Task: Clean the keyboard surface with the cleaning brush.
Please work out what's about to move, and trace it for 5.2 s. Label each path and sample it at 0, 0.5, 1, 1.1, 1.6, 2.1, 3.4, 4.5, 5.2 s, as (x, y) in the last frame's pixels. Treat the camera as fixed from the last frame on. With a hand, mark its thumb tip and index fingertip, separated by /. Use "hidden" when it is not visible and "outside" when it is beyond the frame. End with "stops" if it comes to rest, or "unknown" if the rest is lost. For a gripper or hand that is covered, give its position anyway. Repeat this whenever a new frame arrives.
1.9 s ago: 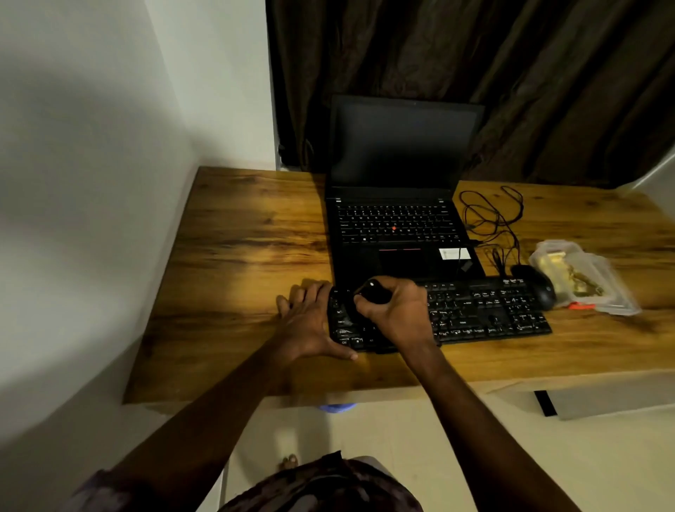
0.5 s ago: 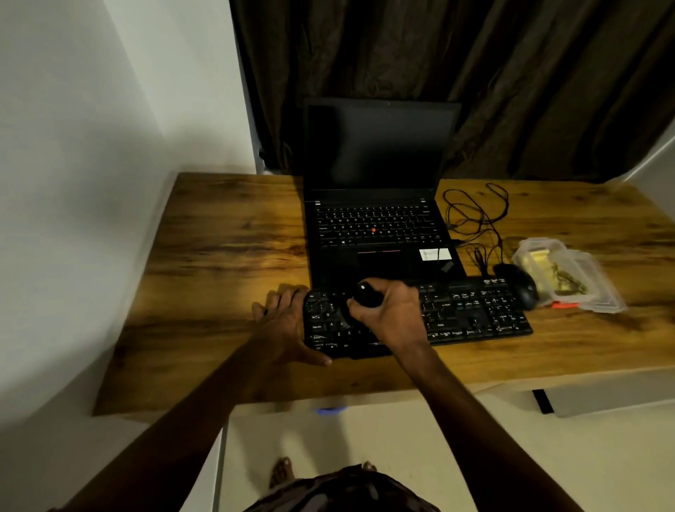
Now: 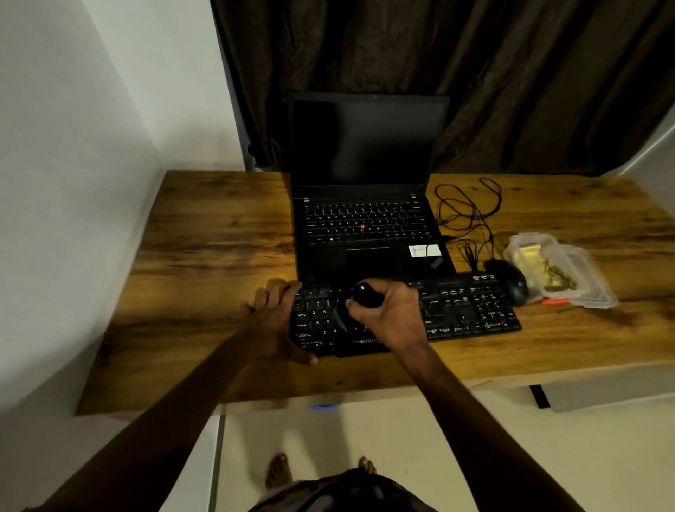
black cleaning brush: (361, 299) (377, 298) (390, 298) (399, 294) (415, 293) (417, 290) (418, 287) (398, 282) (349, 270)
left hand: (315, 366)/(300, 281) (328, 363)/(300, 278) (335, 364)/(313, 282) (335, 364)/(312, 282) (334, 364)/(312, 282) (334, 364)/(312, 282) (334, 365)/(312, 282) (335, 364)/(312, 281) (313, 360)/(293, 275)
right hand: (348, 303)/(353, 305) (364, 302)/(369, 302) (378, 302)/(383, 301) (387, 300)/(390, 295) (401, 298)/(405, 293) (405, 293)/(410, 288) (405, 292)/(409, 289) (384, 287)/(391, 287) (336, 275)/(341, 275)

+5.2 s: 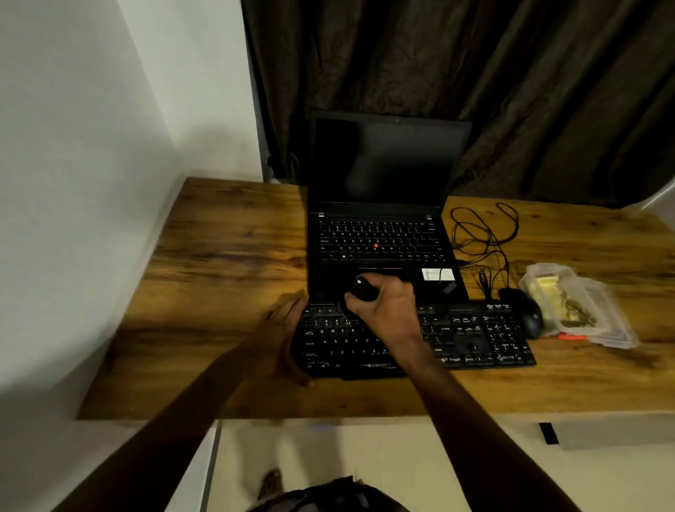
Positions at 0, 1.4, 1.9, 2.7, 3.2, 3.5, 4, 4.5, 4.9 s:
black cleaning brush: (361, 291) (319, 334) (318, 335) (341, 340) (367, 337) (390, 343) (406, 347) (394, 351) (420, 347)
left hand: (318, 383)/(303, 291) (316, 382)/(299, 287) (316, 381)/(302, 289) (315, 386)/(303, 291) (315, 384)/(308, 295) (316, 384)/(311, 295) (347, 391)/(336, 301) (345, 384)/(337, 300) (368, 386)/(353, 300)
right hand: (348, 296)/(352, 296) (310, 346)/(311, 336) (308, 345)/(311, 337) (324, 345)/(334, 334) (352, 342)/(360, 337) (376, 349)/(384, 338) (392, 353)/(398, 342) (378, 357)/(382, 347) (406, 354)/(412, 342)

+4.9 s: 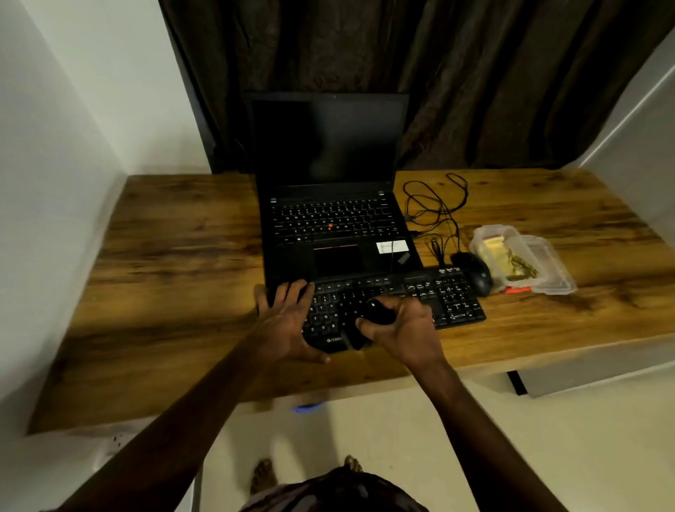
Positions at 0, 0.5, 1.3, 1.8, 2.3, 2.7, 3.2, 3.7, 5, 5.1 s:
black cleaning brush: (372, 315) (396, 313) (407, 299) (400, 301) (397, 294) (342, 310) (323, 308) (280, 311) (323, 294) (327, 280)
left hand: (329, 360)/(309, 280) (333, 357)/(316, 279) (333, 360)/(315, 280) (334, 359)/(316, 279) (333, 358)/(316, 280) (331, 356)/(309, 280) (279, 373)/(260, 284) (277, 364)/(257, 273) (277, 369)/(252, 271) (277, 370)/(252, 271)
right hand: (360, 323)/(365, 311) (384, 321)/(389, 311) (393, 303)/(399, 296) (386, 305)/(391, 297) (383, 298)/(389, 290) (331, 318)/(331, 307) (310, 316)/(311, 303) (271, 326)/(267, 309) (313, 305)/(306, 282) (322, 291)/(320, 267)

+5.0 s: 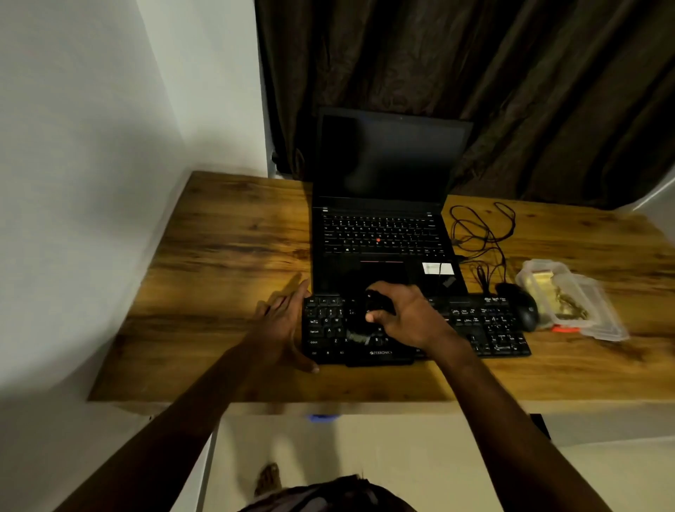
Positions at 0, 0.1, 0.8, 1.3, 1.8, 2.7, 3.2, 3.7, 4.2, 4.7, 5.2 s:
black cleaning brush: (374, 307) (378, 294) (394, 294) (410, 297) (428, 309) (472, 320) (501, 332) (483, 321) (439, 285) (453, 320) (455, 321)
left hand: (322, 374)/(305, 275) (322, 375)/(305, 275) (322, 374)/(310, 277) (322, 373)/(313, 278) (329, 377)/(317, 278) (405, 370)/(391, 285) stops
right hand: (364, 316)/(359, 293) (373, 304)/(372, 280) (392, 304)/(389, 281) (409, 308)/(406, 284) (423, 319)/(416, 293) (457, 324)/(467, 315) (484, 333)/(499, 325) (475, 325)/(483, 308) (440, 294)/(436, 271) (446, 328)/(438, 299) (448, 327)/(449, 301)

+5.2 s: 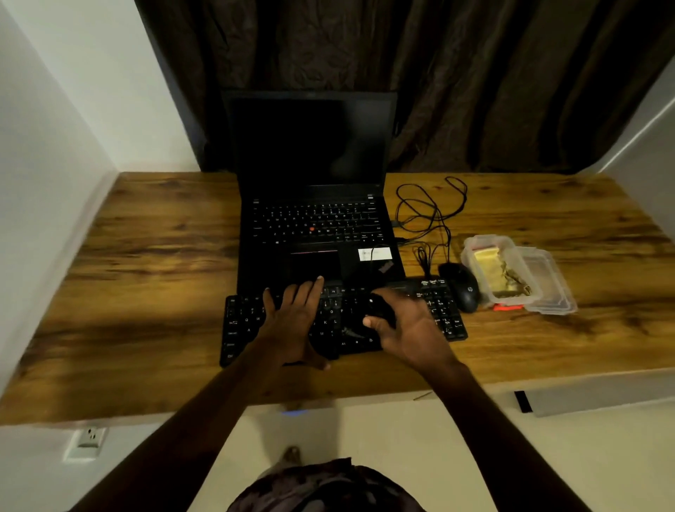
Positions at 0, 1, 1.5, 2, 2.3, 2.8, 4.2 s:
black cleaning brush: (374, 311) (456, 318) (442, 318) (435, 320) (418, 321) (424, 320) (426, 282)
left hand: (332, 368)/(318, 276) (389, 355)/(363, 273) (390, 357)/(364, 274) (388, 356)/(364, 274) stops
right hand: (366, 319)/(370, 290) (439, 318)/(451, 303) (424, 318)/(437, 301) (419, 322)/(431, 309) (403, 326)/(408, 310) (416, 330)/(420, 302) (415, 284)/(428, 274)

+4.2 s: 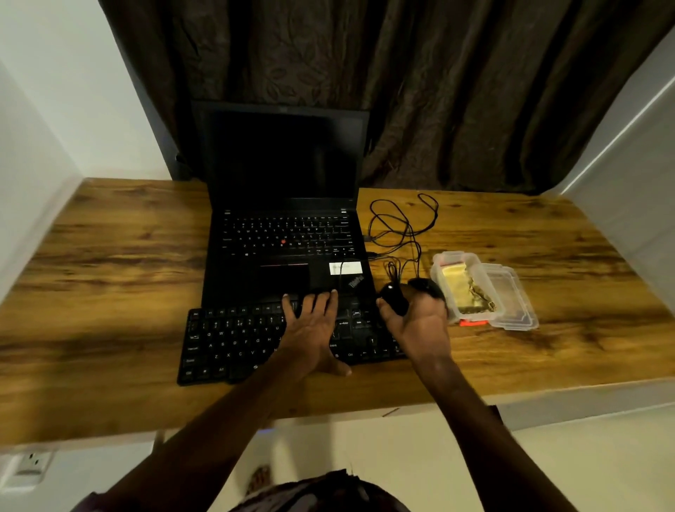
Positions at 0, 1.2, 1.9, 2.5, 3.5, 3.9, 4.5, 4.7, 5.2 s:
black cleaning brush: (391, 298) (378, 301) (379, 288) (393, 284) (396, 306) (416, 289) (413, 288) (412, 287) (407, 287)
left hand: (350, 370)/(332, 287) (351, 369)/(333, 288) (351, 370)/(332, 287) (353, 371)/(332, 287) (353, 371)/(334, 288) (366, 369)/(352, 288) (381, 372)/(364, 291) stops
right hand: (380, 299)/(394, 289) (372, 308)/(373, 278) (369, 298)/(371, 273) (388, 291)/(390, 269) (384, 312)/(390, 285) (405, 290)/(418, 283) (405, 289)/(413, 280) (401, 289)/(407, 280) (396, 289)/(401, 280)

